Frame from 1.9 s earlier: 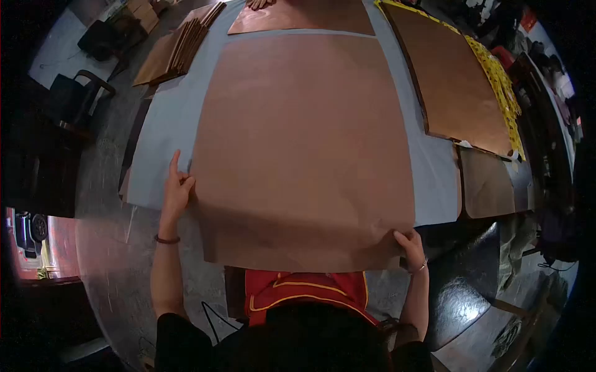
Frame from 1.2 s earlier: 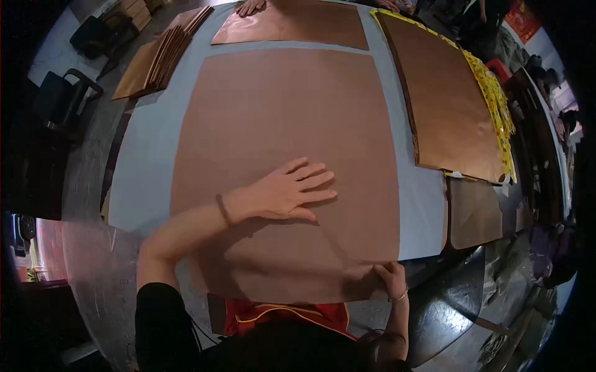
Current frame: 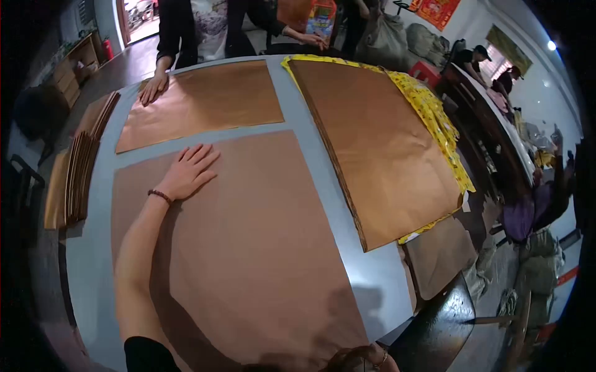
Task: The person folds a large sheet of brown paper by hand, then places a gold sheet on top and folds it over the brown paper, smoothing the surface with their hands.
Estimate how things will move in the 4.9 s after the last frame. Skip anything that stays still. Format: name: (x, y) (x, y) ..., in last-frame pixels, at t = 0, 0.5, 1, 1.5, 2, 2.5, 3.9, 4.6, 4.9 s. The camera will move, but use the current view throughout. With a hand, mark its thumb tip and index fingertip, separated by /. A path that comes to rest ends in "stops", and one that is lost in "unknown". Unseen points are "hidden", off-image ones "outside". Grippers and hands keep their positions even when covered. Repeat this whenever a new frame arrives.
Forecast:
large brown paper sheet with a gold side: (228, 253) (241, 248) (237, 245) (239, 245) (243, 243) (247, 248) (243, 248) (244, 251) (241, 244)
right hand: (353, 345)/(352, 337) (389, 315)/(386, 313) (252, 223)/(253, 192) (259, 211)/(258, 186) stops

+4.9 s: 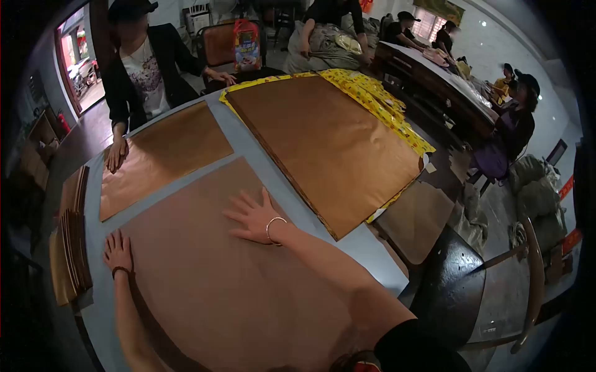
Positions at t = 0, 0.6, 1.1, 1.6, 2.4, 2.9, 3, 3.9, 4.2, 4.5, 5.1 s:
large brown paper sheet with a gold side: (233, 270) (232, 271) (232, 272) (230, 273) (216, 282) (218, 275) (217, 273) (225, 266) stops

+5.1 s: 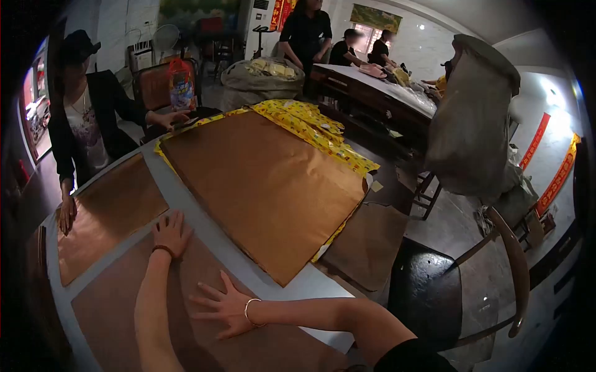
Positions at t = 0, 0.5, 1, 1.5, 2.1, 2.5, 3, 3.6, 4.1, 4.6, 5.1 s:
large brown paper sheet with a gold side: (182, 321) (182, 321) (183, 320) (184, 319) (181, 320) (175, 325) (174, 331) (171, 344) (181, 340) (191, 345) (196, 350)

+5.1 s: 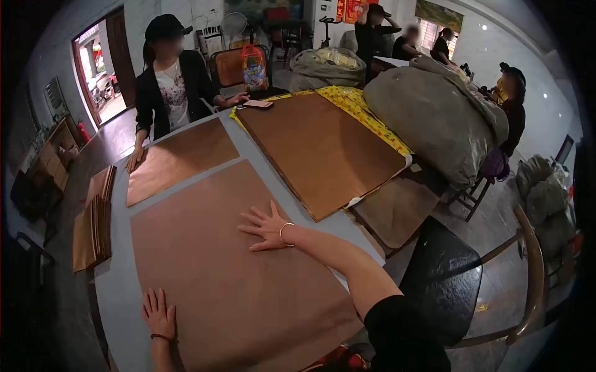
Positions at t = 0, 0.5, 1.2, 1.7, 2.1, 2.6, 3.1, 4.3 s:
large brown paper sheet with a gold side: (231, 259) (231, 257) (237, 257) (229, 271) (220, 296) (223, 303) (213, 321) (234, 285)
left hand: (171, 307)/(160, 292) (170, 306)/(158, 290) (173, 300)/(161, 285) (172, 306)/(159, 290) (220, 347)/(208, 327) outside outside outside
right hand: (252, 251)/(242, 229) (253, 240)/(245, 225) (306, 300)/(297, 280) (306, 300)/(298, 280) (307, 299)/(298, 279) (309, 293)/(299, 275) (307, 291)/(299, 271) (347, 321)/(344, 309)

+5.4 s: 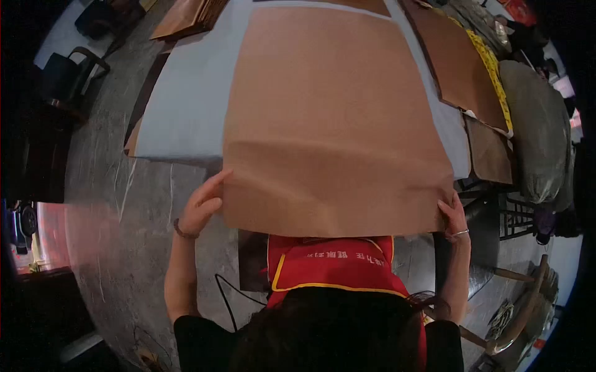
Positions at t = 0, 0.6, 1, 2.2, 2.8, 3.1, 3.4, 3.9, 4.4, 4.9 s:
large brown paper sheet with a gold side: (328, 104) (354, 88) (352, 87) (350, 95) (334, 94) (344, 89) (356, 84) (364, 55) (373, 78) (360, 90)
left hand: (220, 204)/(229, 173) (264, 150)/(273, 133) (258, 133)/(267, 118) (229, 183)/(240, 178) (217, 172)/(221, 161) (198, 157)/(206, 152) (188, 145)/(196, 143) (184, 140)/(189, 131) (209, 156)/(215, 144) (218, 105)/(223, 106)
right hand: (439, 201)/(440, 184) (425, 202)/(428, 189) (421, 204)/(422, 193) (429, 203)/(430, 190) (442, 208)/(452, 183) (446, 214)/(447, 193) (474, 214)/(471, 202) (483, 162)/(481, 151) (493, 160)/(489, 150) (465, 114)/(457, 111)

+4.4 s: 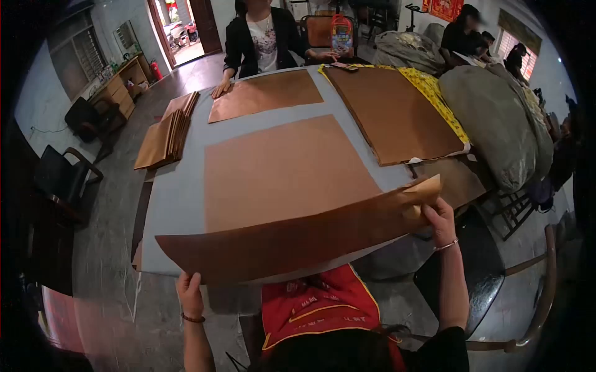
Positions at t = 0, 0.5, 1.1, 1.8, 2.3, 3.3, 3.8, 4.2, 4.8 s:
large brown paper sheet with a gold side: (291, 197) (292, 202) (285, 179) (286, 177) (286, 175) (279, 177) (289, 180) (292, 184) (290, 187)
left hand: (197, 274)/(199, 265) (196, 236)/(200, 234) (206, 178)/(208, 181) (210, 176)/(209, 180) (212, 173)/(210, 170) (212, 188)/(202, 170) (209, 194)/(202, 178) (208, 199)/(209, 188) (211, 195)/(213, 187)
right hand: (428, 206)/(424, 197) (392, 177)/(387, 176) (353, 141)/(354, 137) (348, 138)/(351, 132) (346, 133)/(349, 126) (348, 133)/(350, 129) (350, 142)/(351, 139) (350, 145)/(352, 140) (354, 151)/(356, 147)

